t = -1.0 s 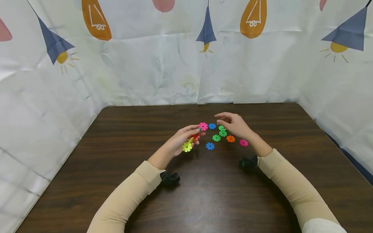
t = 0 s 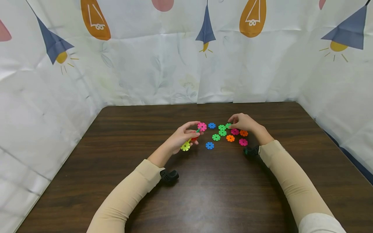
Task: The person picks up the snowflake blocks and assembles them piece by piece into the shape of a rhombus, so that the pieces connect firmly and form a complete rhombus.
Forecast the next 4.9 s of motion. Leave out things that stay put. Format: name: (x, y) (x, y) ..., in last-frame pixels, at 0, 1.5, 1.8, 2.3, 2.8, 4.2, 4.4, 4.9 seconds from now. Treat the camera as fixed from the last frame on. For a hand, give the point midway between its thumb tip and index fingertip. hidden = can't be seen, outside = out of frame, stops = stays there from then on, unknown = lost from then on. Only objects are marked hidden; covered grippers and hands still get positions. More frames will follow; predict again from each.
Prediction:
light green snowflake block: (228, 126) (222, 121) (217, 121) (213, 122) (212, 122) (211, 127) stops
left hand: (194, 129) (196, 129) (197, 130) (197, 128) (197, 128) (201, 135) stops
right hand: (224, 126) (218, 119) (212, 121) (209, 121) (208, 120) (207, 125) stops

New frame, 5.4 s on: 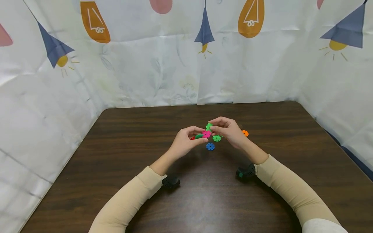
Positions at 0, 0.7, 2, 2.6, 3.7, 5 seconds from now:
light green snowflake block: (222, 128) (222, 128) (222, 128) (222, 128) (224, 122) (213, 126)
right hand: (205, 126) (206, 128) (216, 122) (217, 127) (219, 122) (206, 126)

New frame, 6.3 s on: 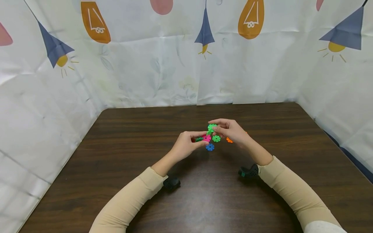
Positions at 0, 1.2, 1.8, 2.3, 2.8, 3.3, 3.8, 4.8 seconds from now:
brown snowflake block: hidden (238, 127) (238, 127) (239, 125) (235, 118) (228, 117) (222, 119) (221, 124)
right hand: (206, 126) (231, 124) (234, 126) (235, 124) (232, 117) (225, 117) (219, 119) (216, 124)

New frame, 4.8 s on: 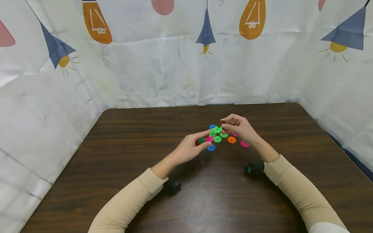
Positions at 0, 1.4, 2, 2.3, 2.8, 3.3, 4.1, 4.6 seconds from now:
multicolored snowflake block chain: (196, 143) (197, 143) (197, 143) (198, 145) (201, 141) (196, 134) stops
brown snowflake block: (222, 124) (223, 123) (223, 123) (224, 123) (227, 124) (225, 126) (225, 129) (225, 133)
left hand: (207, 138) (208, 139) (208, 138) (206, 143) (196, 136) (180, 132) (177, 129) (177, 129)
right hand: (217, 125) (217, 122) (219, 122) (219, 122) (224, 124) (222, 127) (223, 129) (222, 133)

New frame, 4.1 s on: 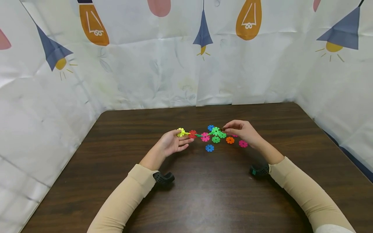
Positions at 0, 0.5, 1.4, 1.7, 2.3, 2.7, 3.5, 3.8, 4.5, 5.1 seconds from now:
multicolored snowflake block chain: (192, 135) (192, 135) (193, 136) (195, 137) (198, 138) (197, 138) (197, 140) (197, 141) (197, 143) (196, 144)
light green snowflake block: (210, 134) (209, 137) (210, 142) (212, 144) (213, 147) (214, 146) (212, 150) (213, 150) (213, 152) (212, 154)
light green snowflake block: (216, 131) (216, 136) (216, 142) (218, 145) (220, 148) (219, 146) (218, 150) (219, 151) stops
brown snowflake block: (223, 129) (223, 133) (224, 141) (226, 144) (227, 148) hidden hidden hidden (226, 154) (226, 154)
magenta snowflake block: (235, 135) (235, 135) (234, 134) (234, 133) (211, 124) (198, 128) (193, 132) (194, 133) stops
left hand: (176, 130) (176, 130) (178, 130) (180, 130) (182, 131) (181, 130) (180, 133) (181, 134) stops
right hand: (221, 130) (220, 133) (230, 131) (231, 133) (206, 125) (194, 129) (190, 133) (190, 135) (204, 131) (211, 140)

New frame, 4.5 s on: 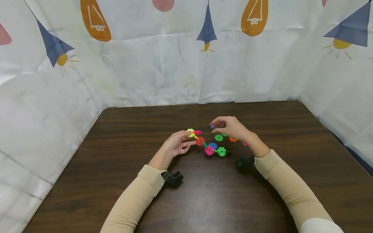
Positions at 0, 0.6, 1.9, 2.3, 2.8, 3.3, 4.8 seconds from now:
multicolored snowflake block chain: (200, 141) (199, 142) (200, 143) (200, 144) (201, 144) (201, 144) (202, 148)
magenta snowflake block: (197, 133) (195, 134) (197, 135) (198, 135) (197, 136) (197, 136) (196, 141)
light green snowflake block: (219, 137) (219, 138) (212, 134) (207, 134) (205, 135) (203, 135) (201, 139)
left hand: (185, 133) (186, 133) (187, 134) (188, 134) (188, 135) (190, 135) (193, 138)
right hand: (207, 129) (214, 138) (208, 133) (203, 134) (200, 134) (199, 133) (196, 137)

